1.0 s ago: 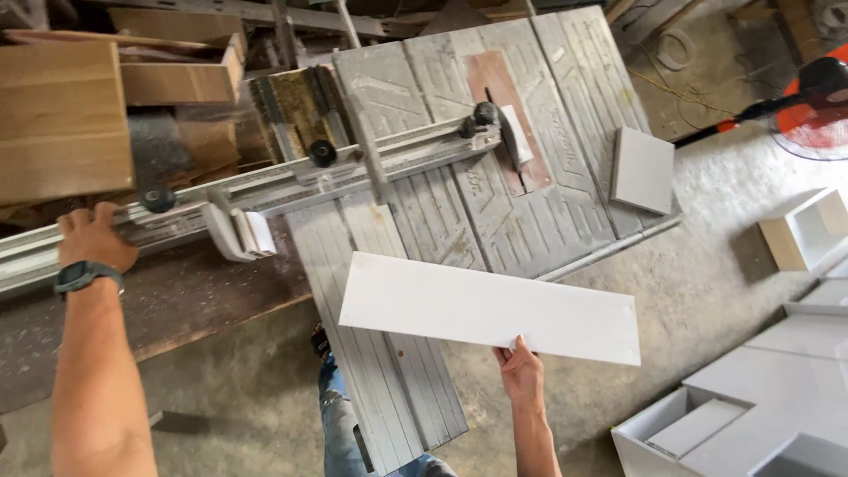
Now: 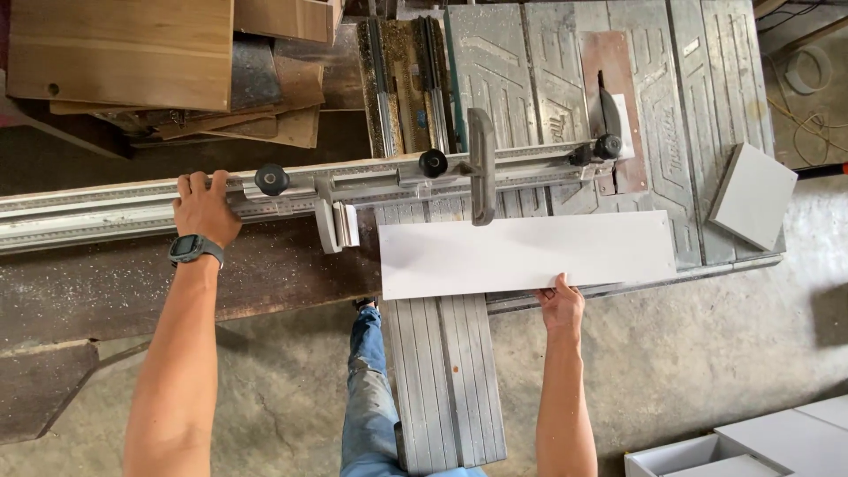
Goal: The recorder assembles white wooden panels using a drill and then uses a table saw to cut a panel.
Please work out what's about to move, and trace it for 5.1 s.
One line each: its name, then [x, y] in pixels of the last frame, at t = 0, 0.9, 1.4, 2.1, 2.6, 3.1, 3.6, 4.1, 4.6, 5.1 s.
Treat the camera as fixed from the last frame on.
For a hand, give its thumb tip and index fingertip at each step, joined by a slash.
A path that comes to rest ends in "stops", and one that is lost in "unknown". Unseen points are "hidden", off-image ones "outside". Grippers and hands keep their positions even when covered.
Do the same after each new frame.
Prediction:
long white wooden panel: [527, 254] [497, 236] [494, 230] [499, 230] [494, 232] [494, 230] [493, 229] [492, 229] [491, 229] [488, 223]
left hand: [229, 209]/[225, 174] [375, 279]/[364, 281] [367, 270]/[360, 274] [394, 220]/[360, 157] [397, 226]/[370, 169] [406, 219]/[373, 167] [404, 216]/[374, 163] [403, 214]/[374, 162] [403, 212]/[374, 160] [402, 205]/[373, 150]
right hand: [561, 272]/[554, 272] [530, 246]/[520, 260] [505, 247]/[501, 264] [481, 251]/[527, 242] [472, 221]/[516, 215] [474, 218]/[515, 213] stops

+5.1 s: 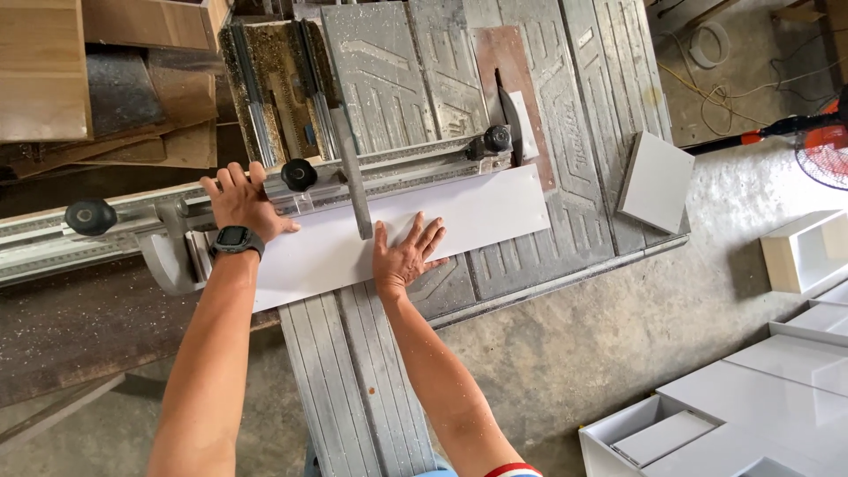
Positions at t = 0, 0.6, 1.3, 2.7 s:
long white wooden panel: [398, 238] [392, 221] [382, 189] [349, 80]
aluminium sliding crosscut fence and carriage of the table saw: [236, 209] [228, 190] [213, 152] [179, 26]
left hand: [298, 231]/[253, 173] [290, 213]/[245, 152] [281, 181]/[234, 115] [250, 61]/outside

